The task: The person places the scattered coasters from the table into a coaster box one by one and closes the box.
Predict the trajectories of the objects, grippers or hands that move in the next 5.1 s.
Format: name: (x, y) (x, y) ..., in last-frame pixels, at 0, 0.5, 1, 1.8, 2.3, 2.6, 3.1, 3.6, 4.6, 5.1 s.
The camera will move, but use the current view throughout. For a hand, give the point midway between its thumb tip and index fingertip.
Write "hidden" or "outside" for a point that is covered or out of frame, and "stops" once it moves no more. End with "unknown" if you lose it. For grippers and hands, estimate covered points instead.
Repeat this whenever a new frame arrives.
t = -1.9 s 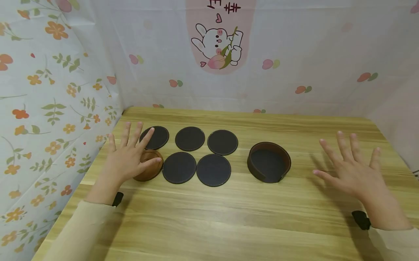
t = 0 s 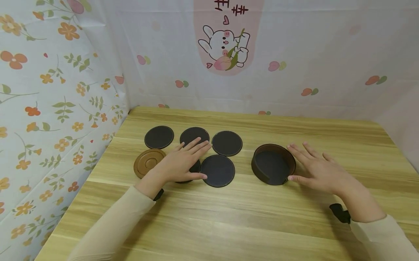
round black coaster: (217, 171) (217, 171) (217, 171) (219, 172) (218, 173) (218, 173) (220, 172) (223, 170) (236, 165) (247, 161)
left hand: (211, 161) (217, 167) (220, 172) (223, 174) (221, 174) (221, 174) (223, 173) (225, 170) (239, 165) (250, 162)

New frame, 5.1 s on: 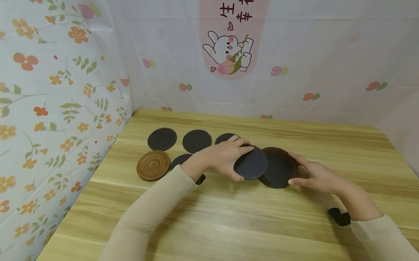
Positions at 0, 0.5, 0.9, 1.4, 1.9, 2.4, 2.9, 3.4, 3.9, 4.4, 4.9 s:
round black coaster: (249, 163) (262, 161) (270, 163) (275, 163) (280, 165) (281, 165) (281, 165) (276, 169) stops
left hand: (252, 164) (264, 162) (271, 164) (276, 164) (281, 166) (282, 167) (283, 167) (280, 165) (263, 153) (247, 145) (239, 143)

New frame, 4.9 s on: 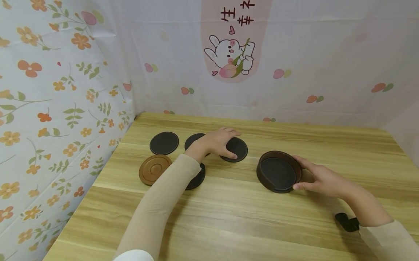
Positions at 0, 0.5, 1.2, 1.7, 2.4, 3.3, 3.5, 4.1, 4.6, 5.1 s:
round black coaster: (234, 149) (234, 149) (234, 149) (235, 150) (237, 151) (240, 153) (243, 153) (250, 153) (258, 154) (265, 158)
left hand: (242, 146) (240, 146) (239, 149) (239, 150) (240, 151) (244, 153) (246, 153) (253, 154) (261, 156) (268, 159)

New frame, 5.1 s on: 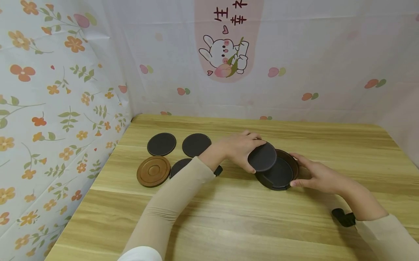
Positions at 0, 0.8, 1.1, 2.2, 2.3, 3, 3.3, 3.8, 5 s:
round black coaster: (261, 156) (274, 162) (278, 165) (282, 167) (283, 167) (276, 171) stops
left hand: (264, 157) (277, 163) (281, 166) (286, 169) (286, 169) (268, 160) (254, 156) (230, 146) (198, 155)

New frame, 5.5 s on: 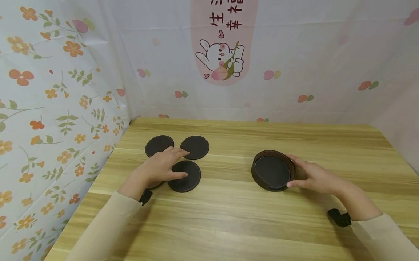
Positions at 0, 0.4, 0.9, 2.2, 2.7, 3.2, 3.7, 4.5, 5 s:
round black coaster: (184, 176) (184, 176) (184, 176) (186, 177) (187, 177) (190, 177) (195, 176) (207, 173) (214, 171)
left hand: (190, 164) (190, 168) (190, 174) (190, 178) (191, 178) (194, 177) (200, 175) (211, 173) (219, 172)

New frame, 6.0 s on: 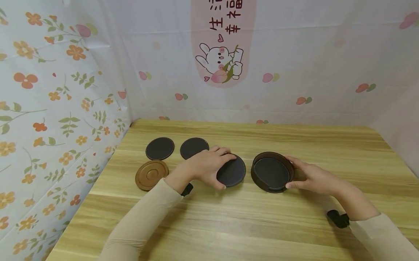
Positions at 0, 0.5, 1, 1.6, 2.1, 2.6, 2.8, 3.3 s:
round black coaster: (230, 170) (239, 167) (250, 166) (262, 166) (270, 167) (275, 169) (276, 170) (279, 170)
left hand: (233, 172) (243, 170) (254, 168) (266, 169) (273, 169) (278, 172) (280, 172) (283, 173)

